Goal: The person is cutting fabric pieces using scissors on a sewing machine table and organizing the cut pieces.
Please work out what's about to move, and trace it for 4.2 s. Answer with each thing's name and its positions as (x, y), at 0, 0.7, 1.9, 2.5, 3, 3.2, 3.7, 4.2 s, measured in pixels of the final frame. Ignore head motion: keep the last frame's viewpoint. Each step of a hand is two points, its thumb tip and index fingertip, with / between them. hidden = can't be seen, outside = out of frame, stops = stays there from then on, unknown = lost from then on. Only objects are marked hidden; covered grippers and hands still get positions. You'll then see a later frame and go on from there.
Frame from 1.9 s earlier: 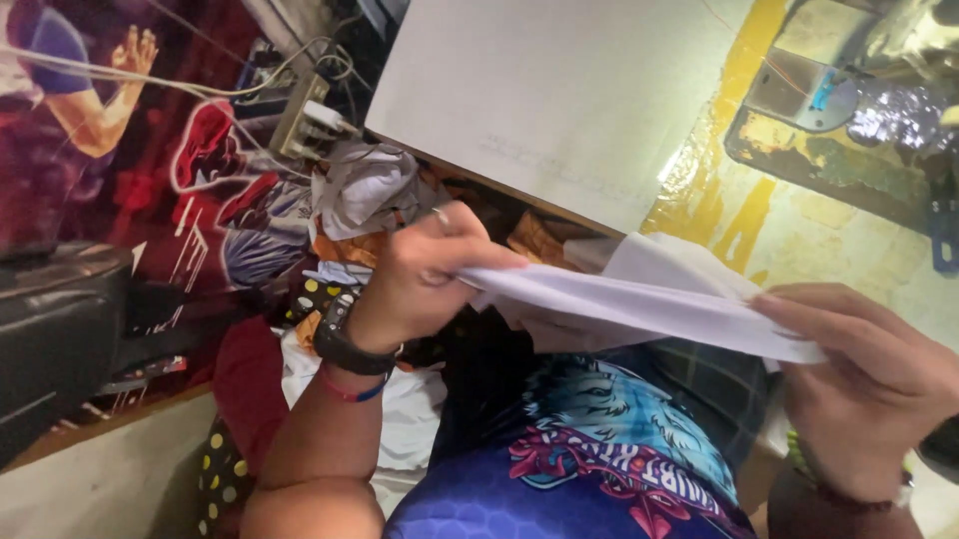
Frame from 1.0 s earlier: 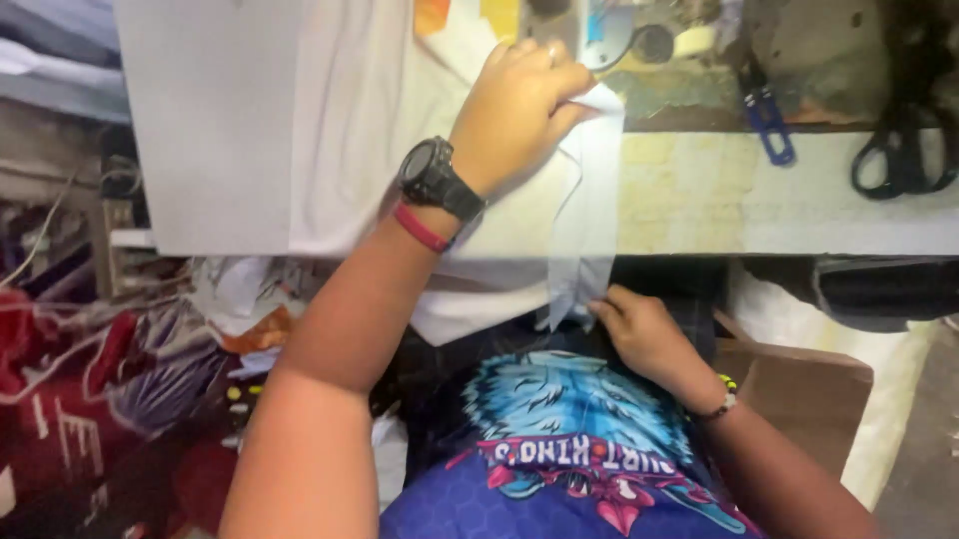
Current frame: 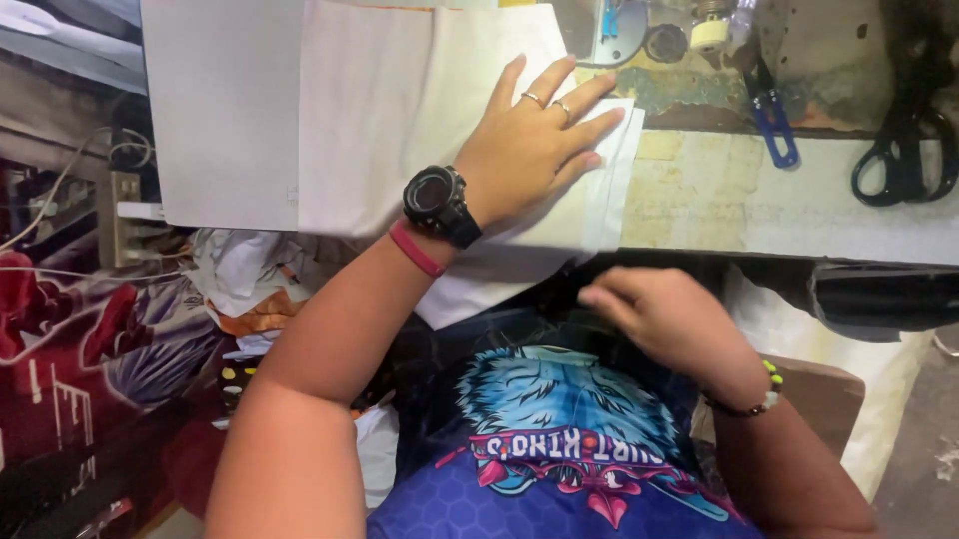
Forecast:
white fabric with orange trim: (450, 142) (443, 126) (438, 125) (455, 131) (447, 128) (445, 130) (442, 115) (446, 94)
left hand: (601, 158)/(618, 114) (603, 166)/(610, 88) (610, 190)/(606, 97) (594, 186)/(584, 105) (588, 188)/(608, 131) (589, 179)/(579, 118) (591, 150)/(586, 90) (593, 138)/(585, 69)
right hand: (584, 301)/(592, 301) (562, 295)/(560, 295) (609, 183)/(613, 117) (616, 177)/(634, 110) (614, 153)/(647, 76) (604, 161)/(617, 110) (613, 136)/(626, 73) (617, 119)/(629, 58)

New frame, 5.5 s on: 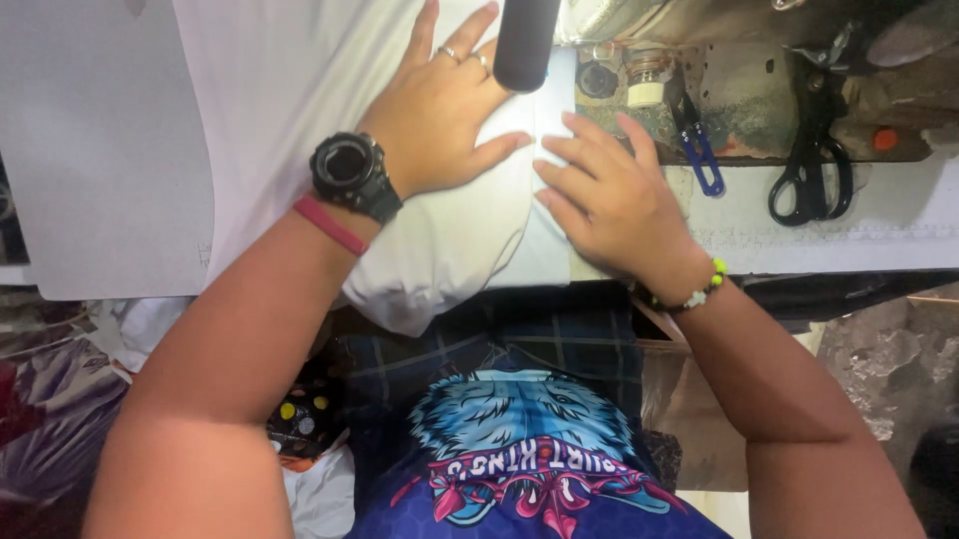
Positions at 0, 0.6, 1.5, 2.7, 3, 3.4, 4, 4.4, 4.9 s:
white fabric with orange trim: (375, 150) (393, 166) (419, 162) (435, 146) (464, 163) (489, 159) (480, 170) (474, 166) (466, 157)
left hand: (532, 136)/(538, 69) (412, 304)/(418, 276) (343, 291)/(342, 269) (273, 32)/(245, 29) (508, 45)/(477, 81) (470, 60)/(464, 54) (490, 94)/(478, 88) (523, 114)/(511, 95) (530, 143)/(518, 118)
right hand: (539, 193)/(538, 170) (531, 265)/(530, 242) (539, 269)/(530, 252) (542, 268)/(535, 253) (541, 265)/(538, 257) (541, 267)/(538, 261) (542, 275)/(539, 261) (539, 281)/(535, 259) (536, 283)/(535, 259)

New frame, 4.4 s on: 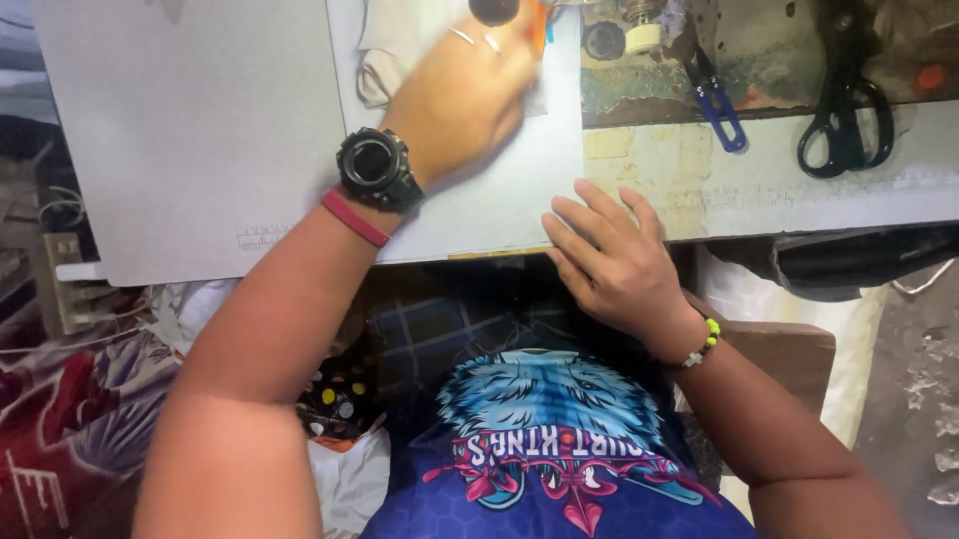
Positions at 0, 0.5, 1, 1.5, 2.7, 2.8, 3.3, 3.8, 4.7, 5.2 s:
white fabric with orange trim: (479, 135) (472, 128) (472, 88) (464, 78) (371, 85) (369, 70) (385, 67) (395, 95) (429, 116) (418, 139)
left hand: (524, 79)/(512, 61) (535, 109)/(522, 86) (532, 64)/(503, 39) (500, 182)/(525, 57) (542, 75)/outside (488, 136)/(437, 52) (422, 177)/(473, 75) (485, 150)/(461, 31) (436, 148)/(449, 118) (421, 171)/(407, 84)
right hand: (551, 247)/(546, 224) (548, 249)/(545, 225) (536, 208)/(547, 179) (525, 200)/(539, 159) (604, 154)/(609, 130) (563, 197)/(566, 167) (437, 247)/(465, 180) (518, 188)/(518, 131) (521, 217)/(519, 185) (502, 274)/(529, 255)

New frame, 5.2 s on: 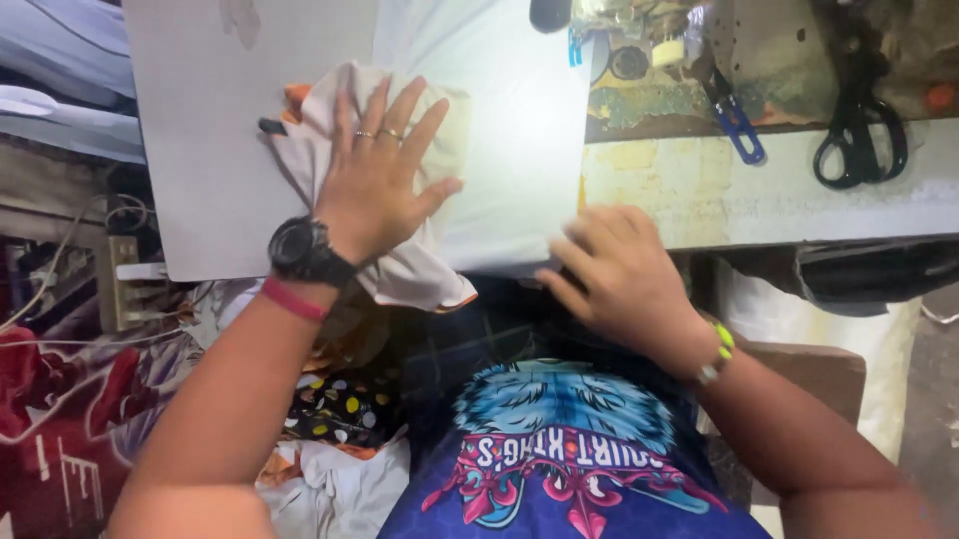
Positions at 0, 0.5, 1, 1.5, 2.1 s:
white fabric with orange trim: (457, 150) (463, 143) (501, 142) (510, 157) (502, 124)
left hand: (460, 178)/(448, 101) (500, 231)/(518, 136) (565, 175)/(530, 79) (510, 280)/(482, 275) (562, 203)/(544, 145)
right hand: (534, 273)/(560, 255) (532, 281)/(540, 253) (614, 194)/(615, 183) (607, 217)/(596, 211) (592, 230)/(582, 211)

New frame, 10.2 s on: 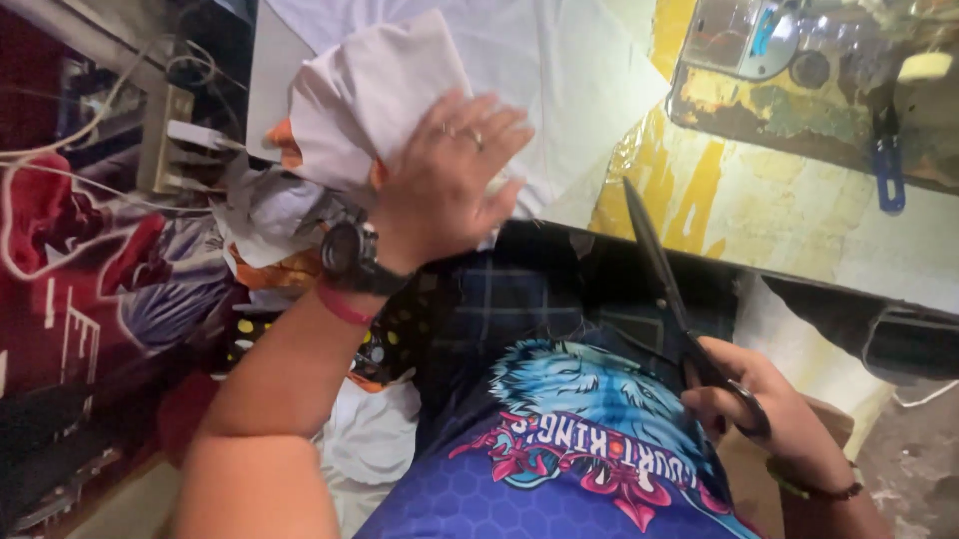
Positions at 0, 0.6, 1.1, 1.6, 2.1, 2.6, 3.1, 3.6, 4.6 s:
white fabric with orange trim: (457, 97) (458, 111) (450, 109) (447, 98) (437, 73) (437, 61) (437, 48) (438, 41) (500, 37)
large black scissors: (682, 322) (627, 316) (587, 264) (586, 250) (576, 208) (575, 157) (583, 110) (596, 58) (682, 222)
left hand: (521, 181)/(536, 122) (544, 150)/(547, 61) (546, 162)/(545, 61) (546, 165)/(545, 59) (548, 166)/(525, 42) (547, 169)/(520, 43) (545, 168)/(520, 45) (544, 171)/(519, 48) (505, 140)/(499, 4)
right hand: (682, 396)/(701, 398) (652, 400)/(653, 392) (590, 337)/(594, 330) (572, 324)/(589, 327) (567, 275)/(578, 278) (559, 221)/(576, 237) (586, 184)/(588, 191) (620, 138)/(624, 144) (679, 280)/(671, 281)

